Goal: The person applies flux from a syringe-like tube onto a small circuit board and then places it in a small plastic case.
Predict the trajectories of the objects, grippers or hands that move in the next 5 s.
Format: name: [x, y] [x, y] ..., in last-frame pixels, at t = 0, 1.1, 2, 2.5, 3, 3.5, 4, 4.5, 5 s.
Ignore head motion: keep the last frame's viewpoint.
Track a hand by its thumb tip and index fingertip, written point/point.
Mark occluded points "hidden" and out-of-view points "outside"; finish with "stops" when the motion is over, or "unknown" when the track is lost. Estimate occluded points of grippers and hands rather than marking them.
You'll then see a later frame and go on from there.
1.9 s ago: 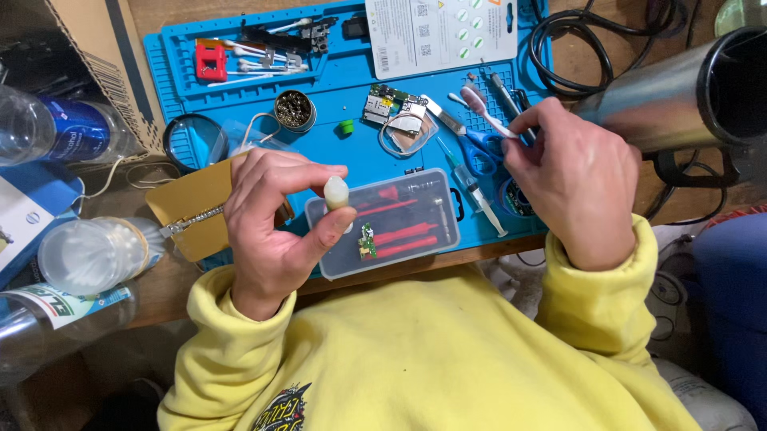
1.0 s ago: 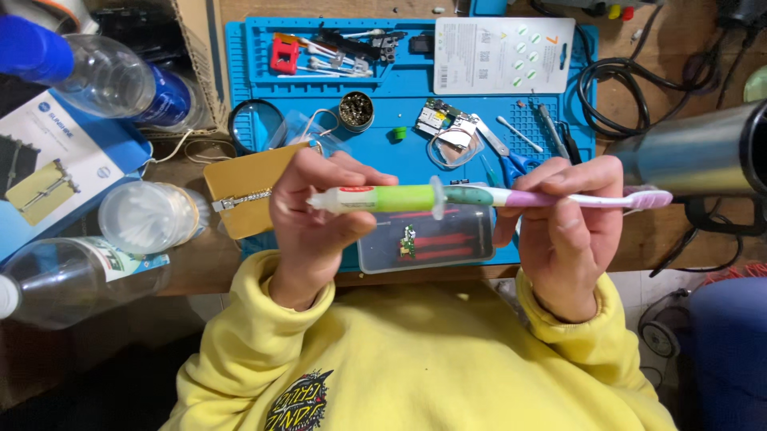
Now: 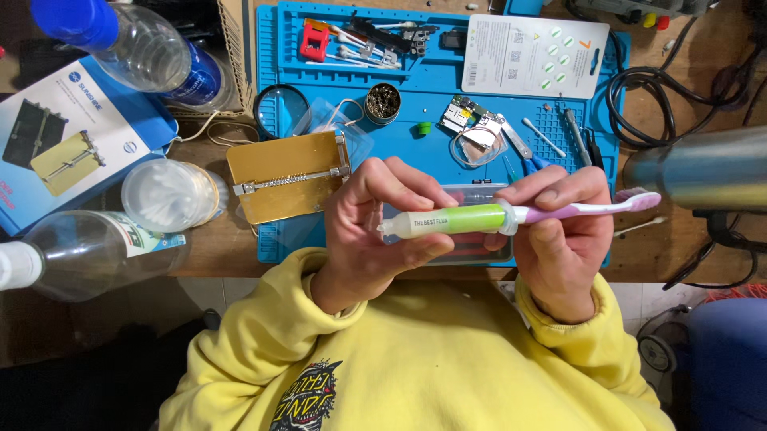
green-labelled flux syringe: [446, 220] [445, 220] [445, 219] [443, 218] [442, 218] [441, 217] [440, 217] [448, 223] [416, 224]
pink and white toothbrush: [551, 213] [545, 212] [545, 211] [543, 211] [542, 209] [541, 210] [541, 210] [547, 206] [608, 213]
left hand: [445, 244]/[418, 210] [441, 242]/[425, 208] [438, 240]/[425, 208] [441, 242]/[424, 207] [441, 241]/[424, 206] [438, 241]/[424, 206] [439, 240]/[425, 205] [456, 246]/[433, 214] [415, 246]/[395, 207]
right hand: [548, 224]/[549, 203] [546, 218]/[545, 199] [544, 219]/[542, 198] [539, 220]/[538, 199] [538, 218]/[537, 197] [538, 220]/[535, 199] [536, 219]/[535, 198] [546, 213]/[536, 195] [583, 198]/[567, 219]

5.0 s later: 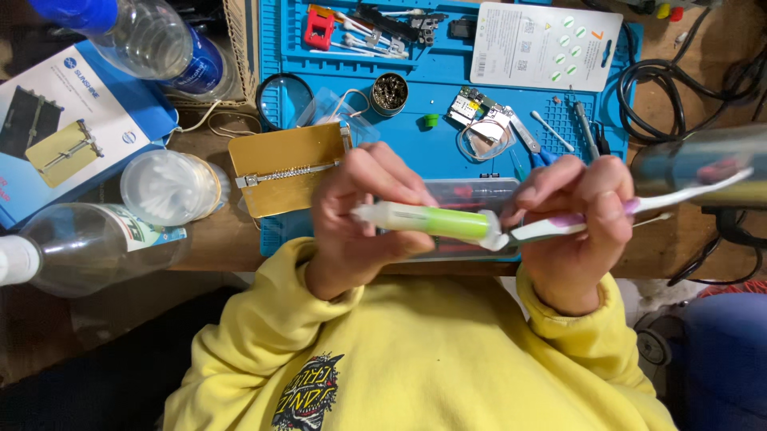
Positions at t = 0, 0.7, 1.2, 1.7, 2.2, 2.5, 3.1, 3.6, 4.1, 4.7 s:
green-labelled flux syringe: [429, 220] [395, 198] [458, 230] [542, 193] [532, 195] [520, 173] [483, 180] [485, 187] stops
pink and white toothbrush: [623, 208] [540, 126] stops
small green circuit board: hidden [433, 232] [433, 232] [433, 232] [444, 230] [439, 220] [445, 210] [451, 207] [456, 209] [442, 221]
left hand: [428, 243]/[406, 202] [400, 218]/[385, 183] [458, 250]/[452, 214] [430, 247]/[442, 198] [452, 239]/[435, 222] [432, 225]/[421, 217] [425, 234]/[435, 231] [445, 239]/[431, 205] [445, 240]/[433, 208] [449, 241]/[439, 208]
right hand: [599, 193]/[580, 214] [550, 142]/[564, 139] [456, 249]/[468, 201] [566, 196]/[540, 189] [560, 201]/[523, 193] [536, 198]/[553, 177] [463, 218]/[500, 211] [467, 212]/[511, 211] [468, 215]/[517, 214] [465, 211]/[516, 207]

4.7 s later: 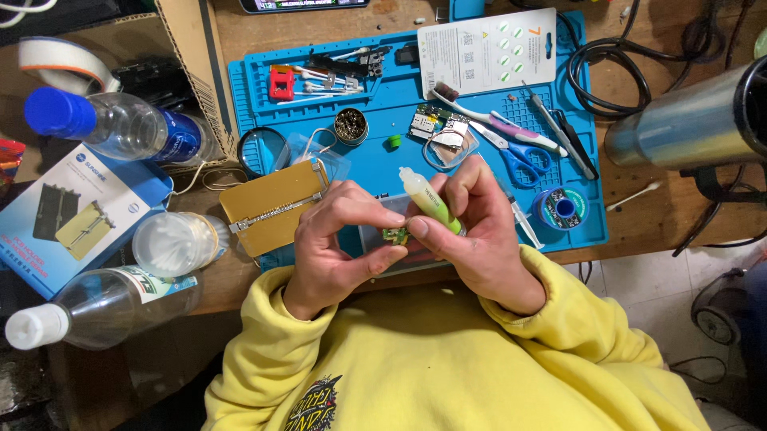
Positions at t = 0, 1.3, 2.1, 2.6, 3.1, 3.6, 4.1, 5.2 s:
green-labelled flux syringe: [429, 200] [479, 182] [433, 196] [443, 206] [439, 198] stops
small green circuit board: [397, 233] [367, 224] [380, 226] [385, 231] [379, 235] [389, 239] [387, 245] [390, 237]
left hand: [405, 250]/[392, 223] [364, 222]/[358, 229] [371, 225]/[370, 223] [364, 226]/[369, 239] [366, 236]/[378, 234] [396, 254]/[387, 229] [393, 261]/[380, 232] [379, 245]/[380, 239]
right hand: [413, 222]/[461, 210] [492, 197]/[482, 177] [397, 237]/[424, 209] [403, 238]/[430, 227] [407, 237]/[426, 221] [412, 230]/[437, 200] [417, 238]/[441, 206] [408, 240]/[439, 211]

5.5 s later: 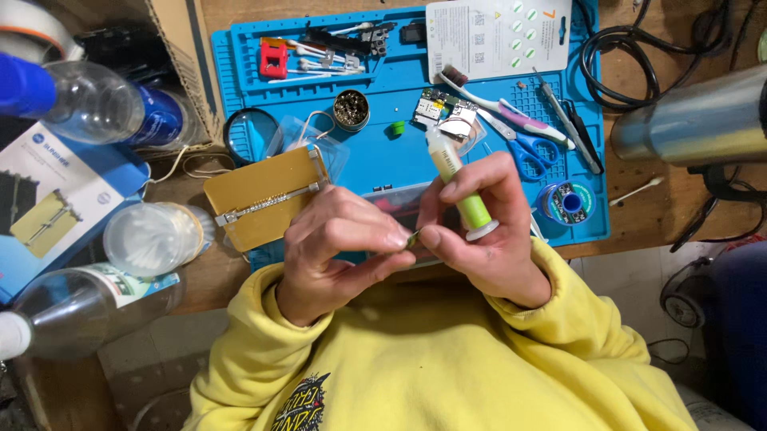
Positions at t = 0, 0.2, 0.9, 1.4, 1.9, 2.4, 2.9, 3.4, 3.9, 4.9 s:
green-labelled flux syringe: [458, 182] [475, 181] [493, 195] [504, 197] [484, 201] [472, 209] [473, 221] [471, 217] [480, 219] [477, 224]
left hand: [414, 259]/[396, 242] [408, 264]/[383, 238] [409, 250]/[385, 225] [411, 241]/[380, 231] [410, 246]/[387, 224] [399, 251]/[390, 227] [389, 247]/[387, 225] [390, 249]/[383, 229] [397, 249]/[388, 226] [390, 227]/[395, 222]
right hand: [426, 231]/[458, 198] [460, 221]/[469, 189] [518, 204]/[485, 190] [511, 210]/[502, 189] [458, 215]/[483, 188] [430, 227]/[469, 191] [430, 238]/[476, 204] [428, 238]/[470, 200] [436, 238]/[481, 205] [435, 241]/[479, 211]

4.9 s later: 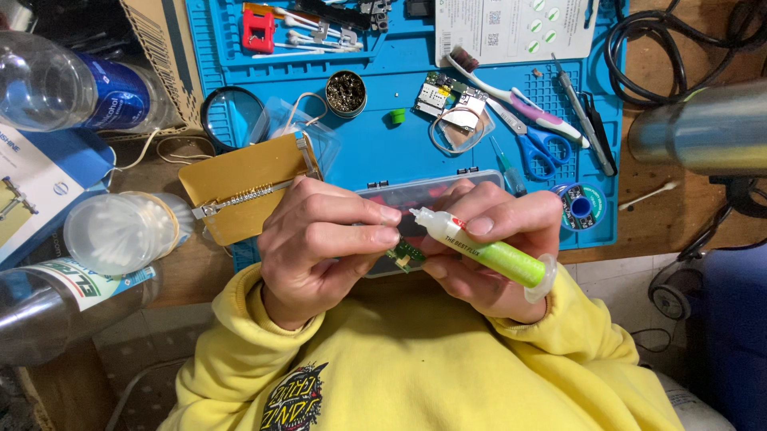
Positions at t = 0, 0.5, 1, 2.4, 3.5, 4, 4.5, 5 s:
green-labelled flux syringe: [482, 247] [478, 257] [474, 259] [533, 227] [521, 217] [513, 222] [520, 231] [519, 224]
small green circuit board: [404, 253] [400, 239] hidden [465, 229] [427, 256] [412, 247] [418, 243] [417, 249]
left hand: [383, 244]/[388, 238] [400, 272]/[391, 231] [405, 253]/[384, 242] [335, 133]/[338, 145] [412, 265]/[419, 275] [399, 256]/[385, 248] [411, 263]/[389, 240] [397, 256]/[393, 230]
right hand: [433, 260]/[486, 233] [428, 258]/[481, 243] [423, 259]/[473, 248] [524, 245]/[528, 213] [454, 247]/[504, 207] [442, 250]/[491, 208] [443, 255]/[509, 224] [448, 256]/[504, 220]

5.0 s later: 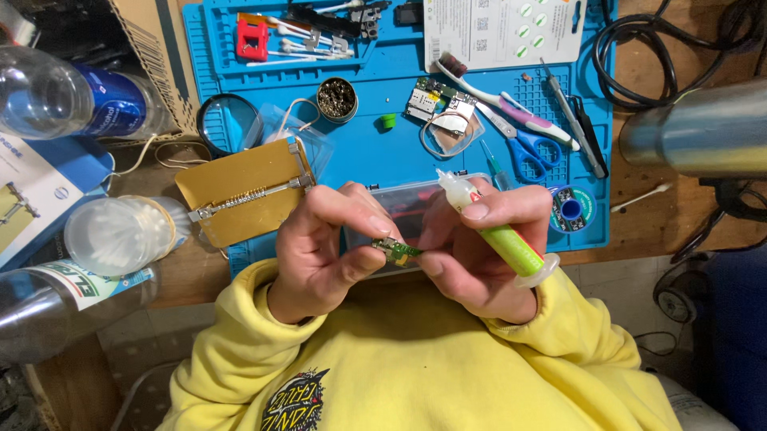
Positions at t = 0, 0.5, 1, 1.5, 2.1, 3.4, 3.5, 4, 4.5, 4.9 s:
green-labelled flux syringe: [494, 226] [488, 212] [505, 202] [488, 229] [484, 233] [479, 237] [483, 237] [481, 237] [484, 236] [492, 242]
left hand: [376, 257]/[373, 232] [399, 287]/[389, 246] [393, 274]/[375, 237] [404, 266]/[378, 237] [411, 259]/[390, 240] [413, 258]/[391, 240] [413, 258]/[391, 240] [412, 260]/[390, 242] [411, 262]/[388, 241] [405, 264]/[374, 241]
right hand: [427, 257]/[479, 222] [426, 253]/[470, 203] [535, 205]/[493, 195] [496, 240]/[481, 219] [483, 244]/[469, 224] [476, 250]/[473, 224] [481, 249]/[478, 226] [480, 248]/[474, 223] [484, 247]/[479, 222] [497, 258]/[506, 231]

